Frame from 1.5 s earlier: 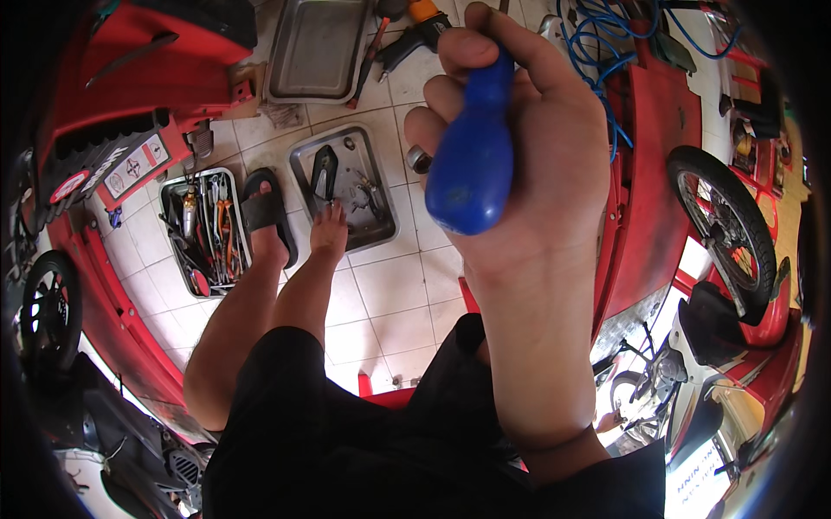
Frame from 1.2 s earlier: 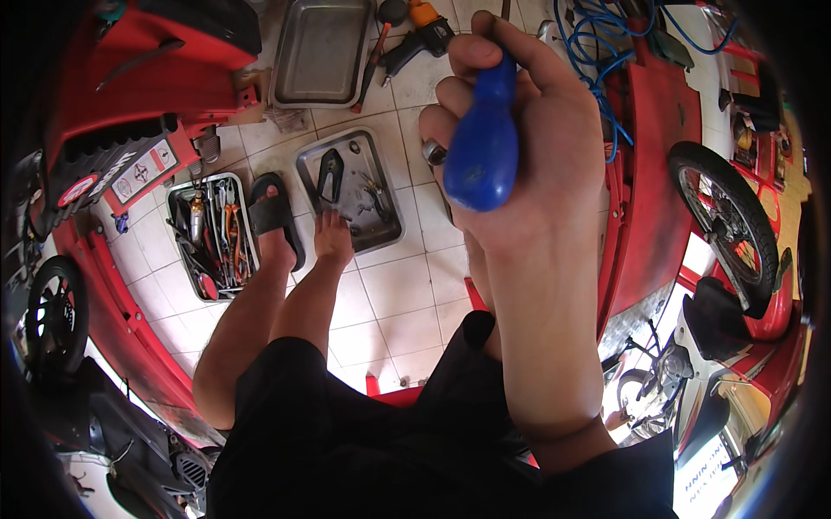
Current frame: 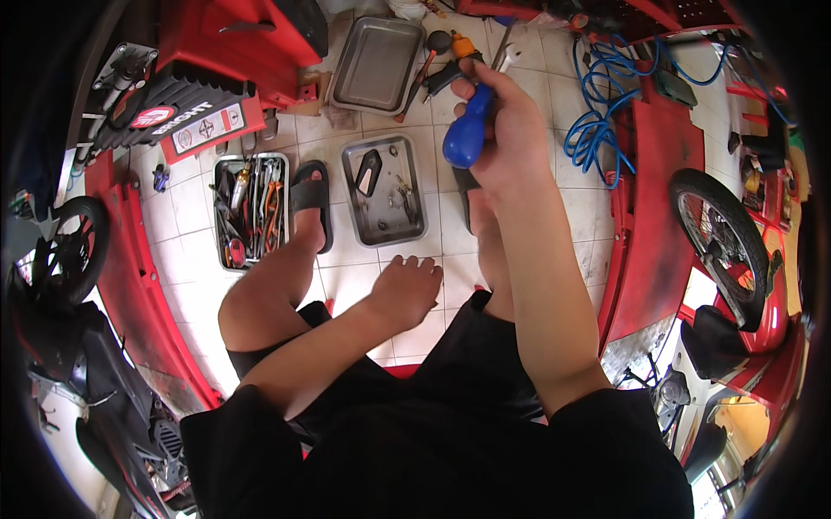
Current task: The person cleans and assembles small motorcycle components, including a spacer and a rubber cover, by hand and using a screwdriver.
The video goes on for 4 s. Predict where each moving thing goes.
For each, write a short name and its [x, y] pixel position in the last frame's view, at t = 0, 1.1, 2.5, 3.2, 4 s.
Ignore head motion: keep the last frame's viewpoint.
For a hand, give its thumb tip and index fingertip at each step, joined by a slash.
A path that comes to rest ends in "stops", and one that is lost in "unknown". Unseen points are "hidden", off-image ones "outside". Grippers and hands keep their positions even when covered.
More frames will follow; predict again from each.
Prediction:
long blue-handled screwdriver: [480, 101] [471, 176] [367, 353] [387, 367] [361, 345]
silver combination wrench: [496, 78] [475, 179] [426, 311] [429, 346] [473, 371]
left hand: [428, 303]/[429, 281] [452, 236]/[455, 217] [372, 382]/[376, 363] [387, 397]/[371, 379] [376, 375]/[383, 373]
right hand: [484, 70]/[466, 68] [461, 195]/[450, 177] [428, 311]/[404, 303] [443, 361]/[415, 352] [468, 390]/[440, 375]

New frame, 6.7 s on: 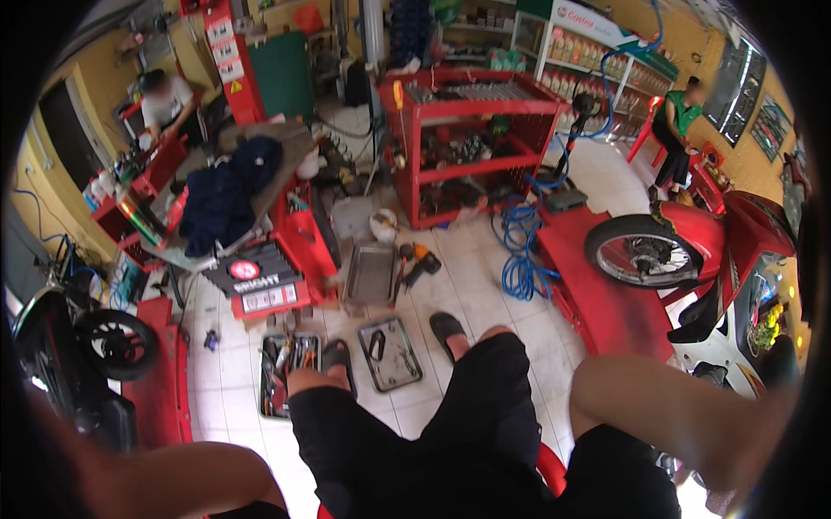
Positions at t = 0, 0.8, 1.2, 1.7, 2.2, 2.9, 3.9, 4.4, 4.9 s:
left hand: [83, 447]/[85, 420] [380, 310]/[384, 318] [377, 311]/[380, 318] [376, 310]/[378, 316] [372, 309]/[374, 314] [375, 309]/[378, 311] [376, 312]/[380, 311] [380, 309]/[384, 316] [387, 314]/[393, 313]

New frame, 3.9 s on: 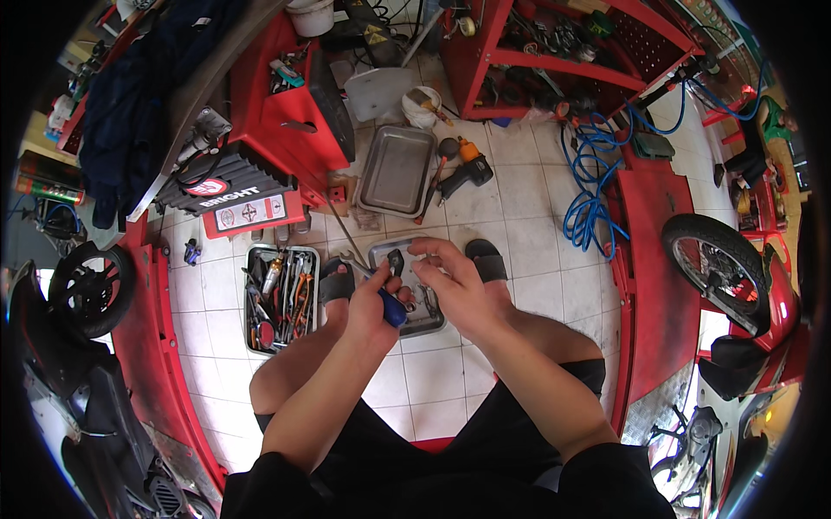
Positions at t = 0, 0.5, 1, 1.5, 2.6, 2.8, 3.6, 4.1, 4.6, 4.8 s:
long blue-handled screwdriver: [369, 270] [376, 271] [384, 278] [398, 260] [406, 253] [410, 259] [406, 252] [411, 249] [411, 248] [422, 254]
silver combination wrench: [375, 279] [384, 275] [399, 284] [417, 272] [427, 267] [453, 245] [471, 219] [451, 220] [449, 217] [504, 179]
left hand: [385, 265]/[392, 265] [392, 261]/[396, 273] [402, 266]/[412, 265] [413, 265]/[420, 265] [432, 280]/[427, 279] [431, 276]/[428, 281] [418, 267]/[425, 282] [422, 272]/[431, 284] [421, 271]/[431, 283] [428, 279]/[435, 293]
right hand: [418, 266]/[413, 249] [422, 272]/[418, 257] [413, 280]/[405, 261] [413, 274]/[410, 259] [429, 249]/[432, 263] [459, 227]/[440, 228] [490, 209]/[473, 210] [485, 206]/[462, 210] [493, 207]/[467, 208] [531, 192]/[508, 178]

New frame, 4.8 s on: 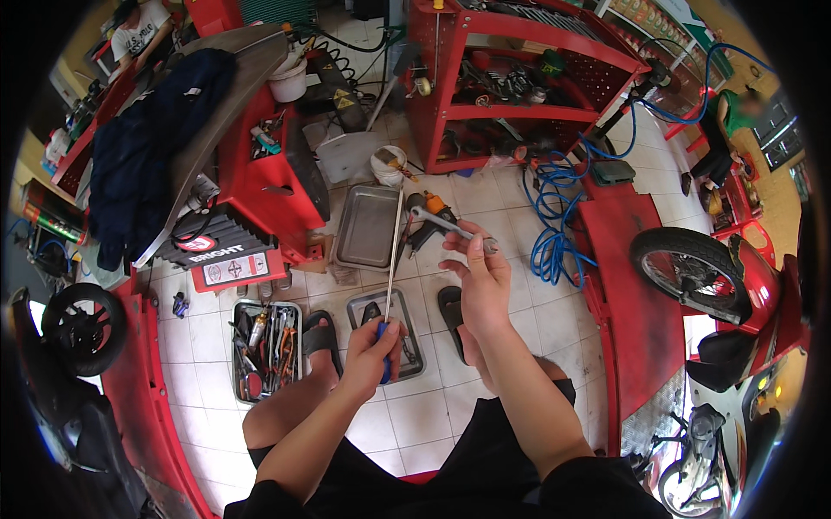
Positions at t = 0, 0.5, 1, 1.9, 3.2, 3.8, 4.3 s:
long blue-handled screwdriver: [388, 301] [401, 307] [389, 300] [354, 274] [404, 220] stops
silver combination wrench: [453, 228] [469, 220] [471, 256] [391, 276] [429, 250] stops
left hand: [394, 322]/[403, 335] [405, 331]/[414, 345] [394, 325]/[404, 334] [347, 295]/[363, 284] [332, 291]/[352, 291] stops
right hand: [477, 237]/[458, 227] [489, 234]/[474, 217] [475, 252]/[452, 252] [413, 286]/[406, 295] [442, 262]/[424, 264] stops

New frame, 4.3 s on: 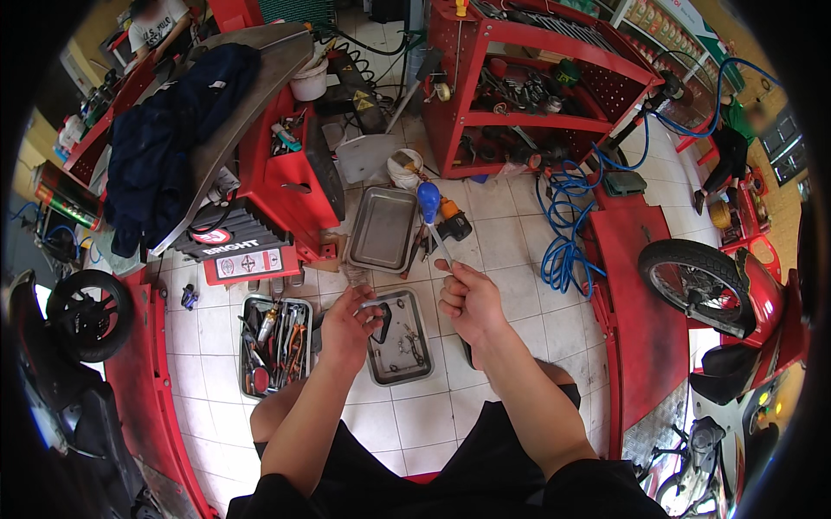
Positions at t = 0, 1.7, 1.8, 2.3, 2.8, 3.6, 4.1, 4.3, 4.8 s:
long blue-handled screwdriver: [428, 221] [425, 228] [409, 235] [348, 281] [353, 282] [355, 279] [353, 280] [352, 281] [354, 274]
silver combination wrench: [443, 250] [439, 257] [425, 268] [381, 316] [382, 312] [384, 310] [381, 310] [381, 311] [386, 314]
left hand: [348, 289]/[367, 290] [361, 293]/[369, 288] [367, 291]/[362, 279] [350, 286]/[337, 260] [354, 291]/[347, 263] [347, 285]/[346, 262] [346, 287]/[343, 261] [347, 287]/[344, 260] [360, 289]/[345, 270]
right hand: [456, 264]/[439, 265] [447, 273]/[432, 272] [434, 284]/[419, 285] [393, 325]/[380, 331] stops

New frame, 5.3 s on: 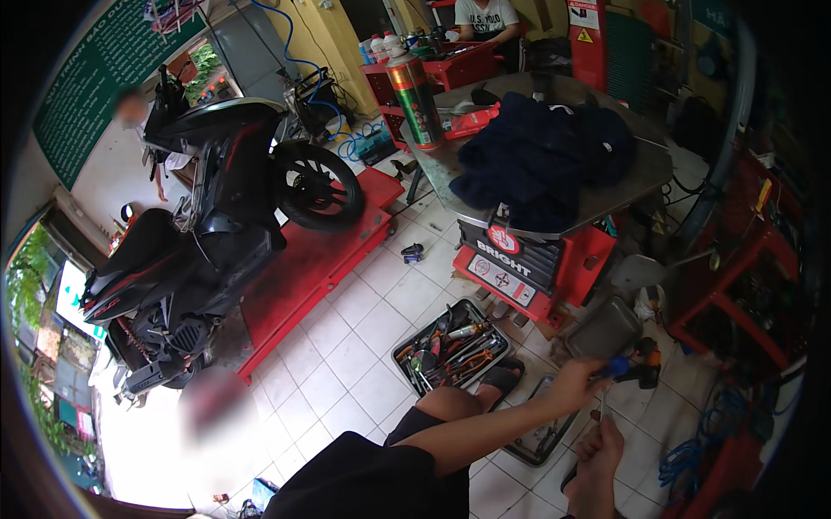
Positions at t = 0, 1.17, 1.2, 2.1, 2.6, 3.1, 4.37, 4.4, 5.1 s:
long blue-handled screwdriver: [606, 375] [605, 370] [605, 370] [609, 369] [619, 364] stops
left hand: [606, 383]/[605, 369] [610, 377]/[609, 363] [611, 377]/[610, 363] [611, 379]/[611, 361] [618, 387]/[614, 347] stops

